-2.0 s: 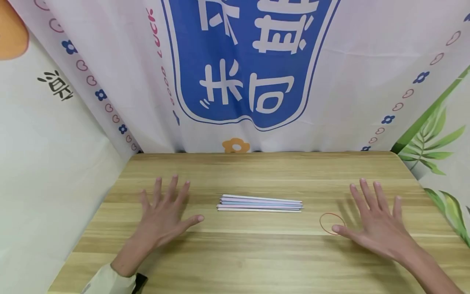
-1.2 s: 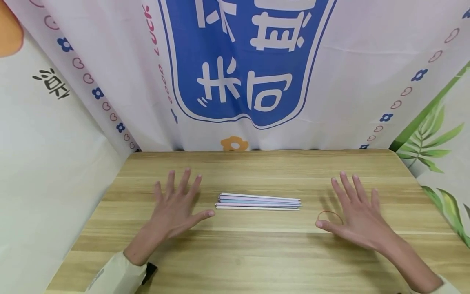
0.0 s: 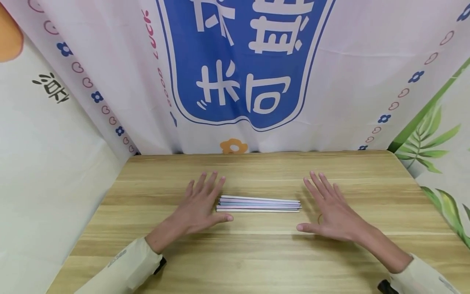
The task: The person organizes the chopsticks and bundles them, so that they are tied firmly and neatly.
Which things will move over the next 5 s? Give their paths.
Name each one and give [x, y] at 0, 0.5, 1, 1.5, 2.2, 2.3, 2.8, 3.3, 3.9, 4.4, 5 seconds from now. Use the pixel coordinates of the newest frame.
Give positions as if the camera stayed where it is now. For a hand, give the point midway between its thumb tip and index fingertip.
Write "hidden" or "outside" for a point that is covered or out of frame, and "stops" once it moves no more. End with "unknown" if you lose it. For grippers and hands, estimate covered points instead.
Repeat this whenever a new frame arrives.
left hand: [222, 196] [230, 196] [234, 196] [235, 197] [235, 199] [235, 200] [237, 205] stops
right hand: [294, 201] [285, 204] [281, 201] [277, 201] [276, 202] [275, 202] [275, 206] [276, 208] stops

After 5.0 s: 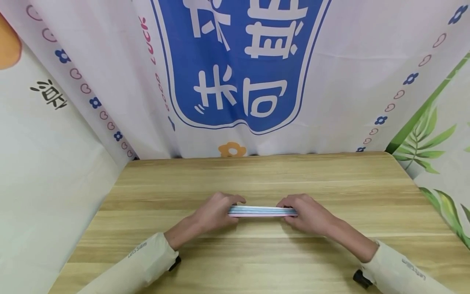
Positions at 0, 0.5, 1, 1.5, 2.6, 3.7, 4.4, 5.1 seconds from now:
left hand: [235, 210] [235, 206] [235, 205] [238, 207] [234, 203] [241, 209] [244, 207] [245, 209]

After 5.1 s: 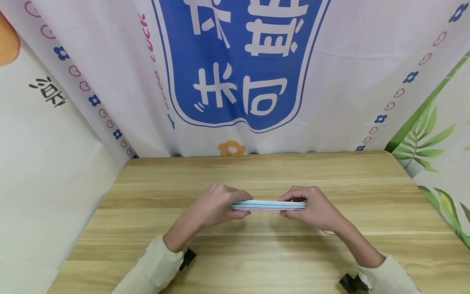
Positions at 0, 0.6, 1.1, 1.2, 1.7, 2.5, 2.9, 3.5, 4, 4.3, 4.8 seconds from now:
bunch of pastel chopsticks: [266, 206] [271, 201] [269, 196] [269, 197] [273, 202] [271, 202] [273, 203] [273, 199] [272, 201] [274, 203] [274, 205]
right hand: [273, 209] [284, 202] [298, 195] [298, 196] [294, 198] [290, 198] [291, 196] [294, 194] [291, 198] [293, 196] [289, 197]

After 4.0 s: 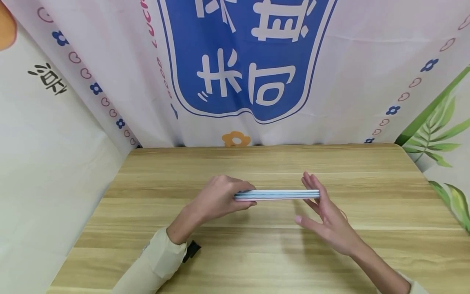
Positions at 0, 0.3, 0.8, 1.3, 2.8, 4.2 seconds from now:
red rubber band: [339, 217] [339, 217] [339, 217] [339, 217] [334, 218] [318, 197]
right hand: [297, 192] [299, 190] [295, 191] [309, 189] [321, 206] [313, 186]

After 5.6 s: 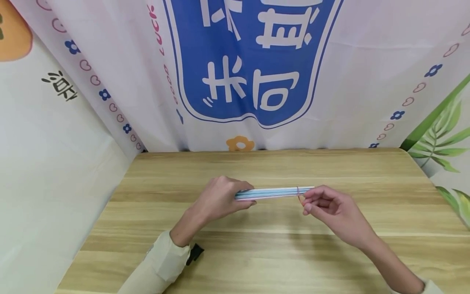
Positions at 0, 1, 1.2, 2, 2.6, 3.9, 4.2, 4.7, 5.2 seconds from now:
red rubber band: [300, 198] [297, 207] [296, 206] [292, 215] [298, 211] [307, 206] [304, 208] [303, 209] [301, 199]
right hand: [298, 202] [285, 216] [283, 220] [280, 218] [287, 214] [296, 194] [288, 202] [290, 204] [299, 195]

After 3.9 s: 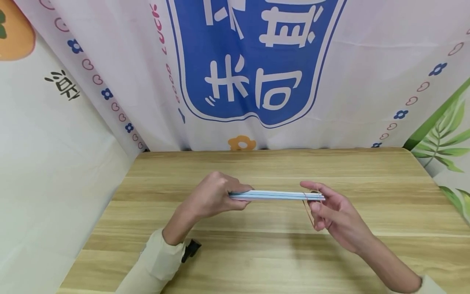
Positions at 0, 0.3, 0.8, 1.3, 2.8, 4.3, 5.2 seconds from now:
red rubber band: [310, 206] [307, 207] [306, 208] [304, 199] [295, 206] [303, 201] [311, 205]
right hand: [299, 194] [291, 202] [293, 203] [302, 194] [278, 217] [303, 200] [302, 197]

